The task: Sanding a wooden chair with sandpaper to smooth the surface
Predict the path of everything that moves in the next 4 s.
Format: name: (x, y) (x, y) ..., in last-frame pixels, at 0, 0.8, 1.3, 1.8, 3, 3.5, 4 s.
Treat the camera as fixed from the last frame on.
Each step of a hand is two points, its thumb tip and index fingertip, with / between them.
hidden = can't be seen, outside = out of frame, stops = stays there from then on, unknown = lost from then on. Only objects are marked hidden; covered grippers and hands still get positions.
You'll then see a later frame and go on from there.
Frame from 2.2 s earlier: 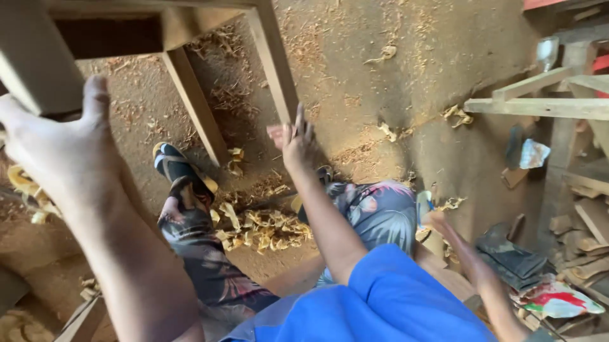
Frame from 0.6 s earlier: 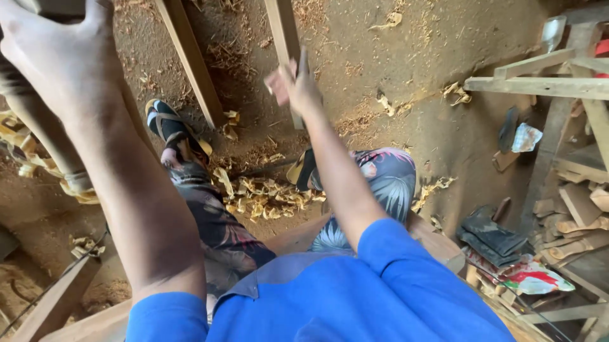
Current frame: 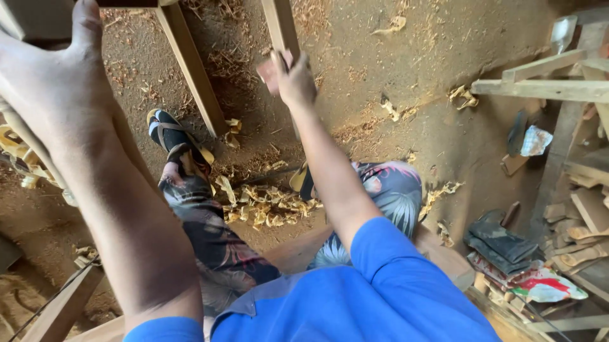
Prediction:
wooden chair: (109, 5) outside outside outside (95, 14) (163, 25) (161, 25)
reddish sandpaper piece: (272, 73) (290, 129) (287, 92) (276, 73) (284, 127) (289, 138) (299, 145)
right hand: (275, 53)/(294, 56) (290, 111)/(304, 92) (296, 75)/(311, 54) (286, 58)/(304, 48) (289, 115)/(309, 95) (293, 123)/(315, 100) (286, 134)/(311, 94)

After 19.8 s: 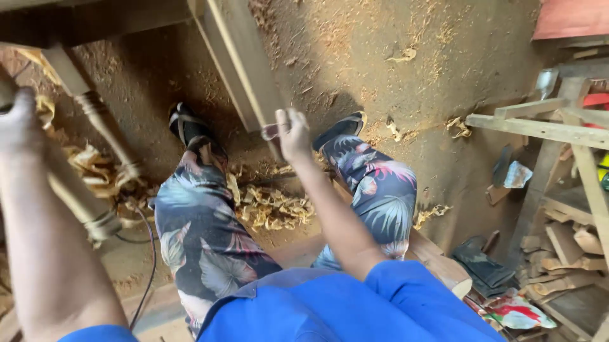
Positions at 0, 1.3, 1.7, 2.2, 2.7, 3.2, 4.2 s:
wooden chair: (114, 19) (89, 108) (105, 112) (124, 72) (127, 80) (189, 119) (186, 55)
reddish sandpaper piece: (272, 133) (275, 96) (305, 157) (331, 196) (421, 264) (399, 235) (374, 71)
left hand: (36, 91)/(38, 105) (89, 154)/(37, 162) (89, 154)/(79, 165) (130, 184)/(110, 197) (208, 169)/(192, 186) (331, 159)/(315, 159) (174, 109)/(166, 121)
right hand: (281, 107)/(279, 117) (289, 73)/(284, 85) (320, 141)/(312, 137) (340, 185)/(325, 177) (425, 255)/(426, 235) (411, 233)/(405, 233) (359, 75)/(373, 82)

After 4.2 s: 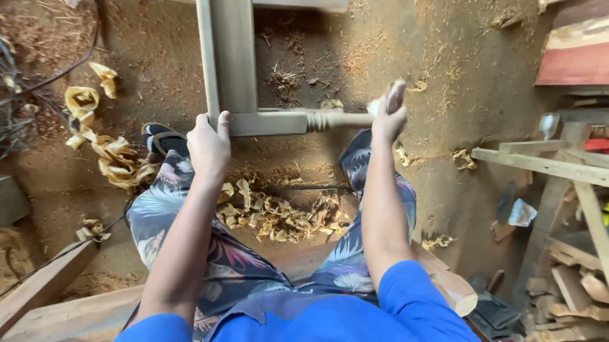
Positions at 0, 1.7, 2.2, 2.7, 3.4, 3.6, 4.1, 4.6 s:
wooden chair: (236, 66) (227, 37) (230, 51) (227, 52) (219, 47) (226, 49) (218, 42) (223, 47)
reddish sandpaper piece: (395, 97) (234, 55) (237, 101) (231, 12) (228, 15) (243, 76) (229, 28) hidden
left hand: (221, 110)/(211, 120) (206, 66)/(204, 64) (195, 68)/(207, 67) (210, 73)/(205, 65) (217, 68)/(209, 65) (212, 68)/(209, 64) (214, 62)/(207, 64) (213, 61)/(211, 62)
right hand: (381, 99)/(393, 107) (241, 49)/(245, 18) (233, 93)/(244, 58) (243, 20)/outside (236, 18)/outside (247, 74)/(261, 46) (234, 41)/(231, 13) outside

